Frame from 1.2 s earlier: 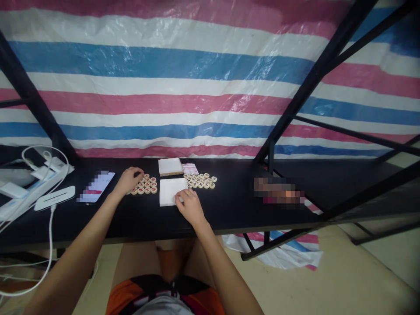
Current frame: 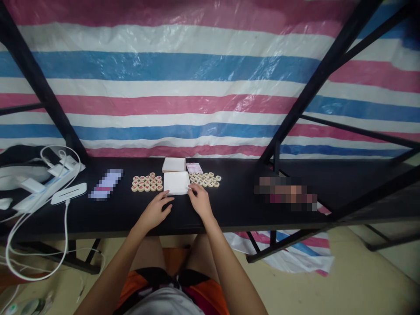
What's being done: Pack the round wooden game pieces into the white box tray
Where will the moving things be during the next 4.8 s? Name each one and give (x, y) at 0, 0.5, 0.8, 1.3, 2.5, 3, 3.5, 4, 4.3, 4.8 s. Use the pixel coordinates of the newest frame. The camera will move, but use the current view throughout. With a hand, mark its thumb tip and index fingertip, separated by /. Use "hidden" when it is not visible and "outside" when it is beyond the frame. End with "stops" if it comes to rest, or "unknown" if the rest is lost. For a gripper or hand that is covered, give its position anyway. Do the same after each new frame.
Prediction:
round wooden game piece: hidden hidden hidden hidden (195, 181) (195, 183) (195, 185) (193, 187) (194, 187) (187, 190)
right hand: (191, 189)/(186, 187) (190, 190)/(187, 189) (190, 190)/(187, 189) (190, 189)/(187, 189) (190, 189)/(187, 189) (198, 190)/(194, 182) (194, 190)/(194, 187) (195, 190)/(192, 188) (195, 190)/(191, 188) (188, 191)/(185, 191)

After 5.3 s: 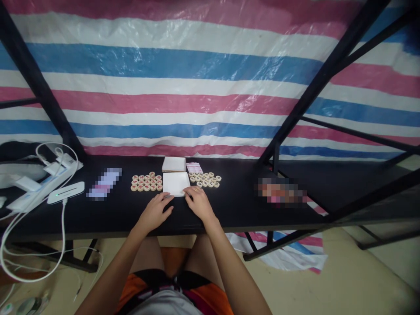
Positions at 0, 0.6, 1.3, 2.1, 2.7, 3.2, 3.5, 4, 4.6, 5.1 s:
round wooden game piece: (199, 183) (199, 183) (199, 185) (180, 190) stops
right hand: (187, 194)/(181, 192) (181, 196)/(181, 193) (197, 191)/(196, 187) (179, 194)/(175, 193) (177, 196)/(178, 196) stops

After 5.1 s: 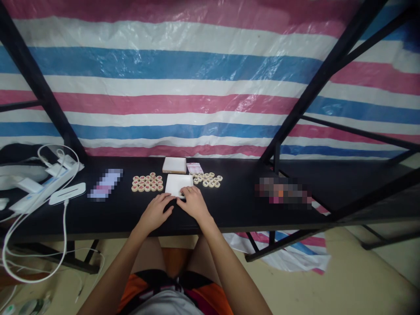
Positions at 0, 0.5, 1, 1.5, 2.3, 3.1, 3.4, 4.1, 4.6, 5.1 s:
round wooden game piece: (205, 183) (205, 183) (205, 183) (205, 183) (205, 184) (176, 191) stops
right hand: (179, 197)/(180, 194) (179, 197)/(180, 193) (179, 197)/(181, 193) (198, 189)/(196, 181) (201, 190)/(198, 187) (176, 194)/(172, 194) (176, 197)/(173, 196) (175, 198)/(176, 194) (175, 198)/(175, 194) (185, 191)/(181, 188)

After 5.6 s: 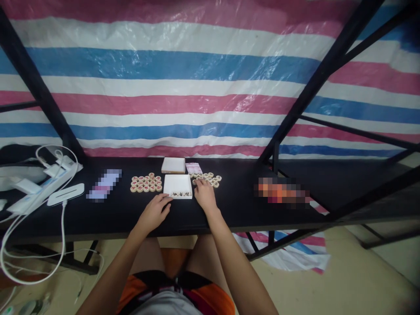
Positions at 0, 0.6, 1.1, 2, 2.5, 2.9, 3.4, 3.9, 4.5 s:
round wooden game piece: (199, 182) (200, 184) (174, 191) (169, 195) stops
right hand: (198, 188)/(194, 182) (200, 187)/(200, 186) (175, 191)/(174, 190) (170, 199)/(166, 193) (170, 198)/(169, 197) (170, 201)/(165, 197) (179, 193)/(173, 192) (198, 187)/(195, 182) (196, 186)/(192, 181)

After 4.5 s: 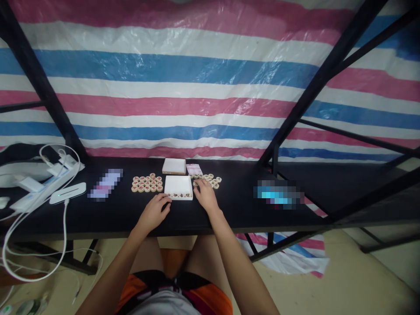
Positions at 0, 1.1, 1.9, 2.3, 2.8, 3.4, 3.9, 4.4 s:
round wooden game piece: (195, 185) (185, 189) (186, 189) (187, 190) (187, 190) hidden hidden hidden
left hand: (168, 204)/(172, 203) (168, 204)/(172, 203) (168, 204)/(172, 203) (168, 204)/(172, 203) (168, 204)/(173, 203) (169, 204)/(172, 203) (177, 197)/(177, 189) (181, 197)/(179, 193)
right hand: (196, 186)/(192, 182) (185, 192)/(182, 192) (185, 190)/(186, 191) stops

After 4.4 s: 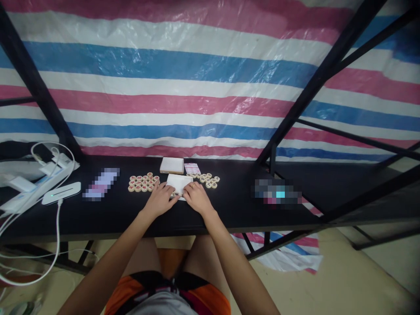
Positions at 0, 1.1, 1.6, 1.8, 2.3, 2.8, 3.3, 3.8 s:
round wooden game piece: (208, 185) (208, 185) (208, 185) (207, 185) (206, 185) (186, 186) (181, 188) (182, 189)
left hand: (178, 197)/(176, 193) (170, 202)/(173, 200) stops
right hand: (185, 191)/(184, 192) (179, 197)/(177, 190) (186, 191)/(182, 188) (206, 186)/(204, 181) (206, 187)/(208, 185) (189, 186)/(187, 186) (183, 188)/(183, 191) (213, 187)/(215, 185)

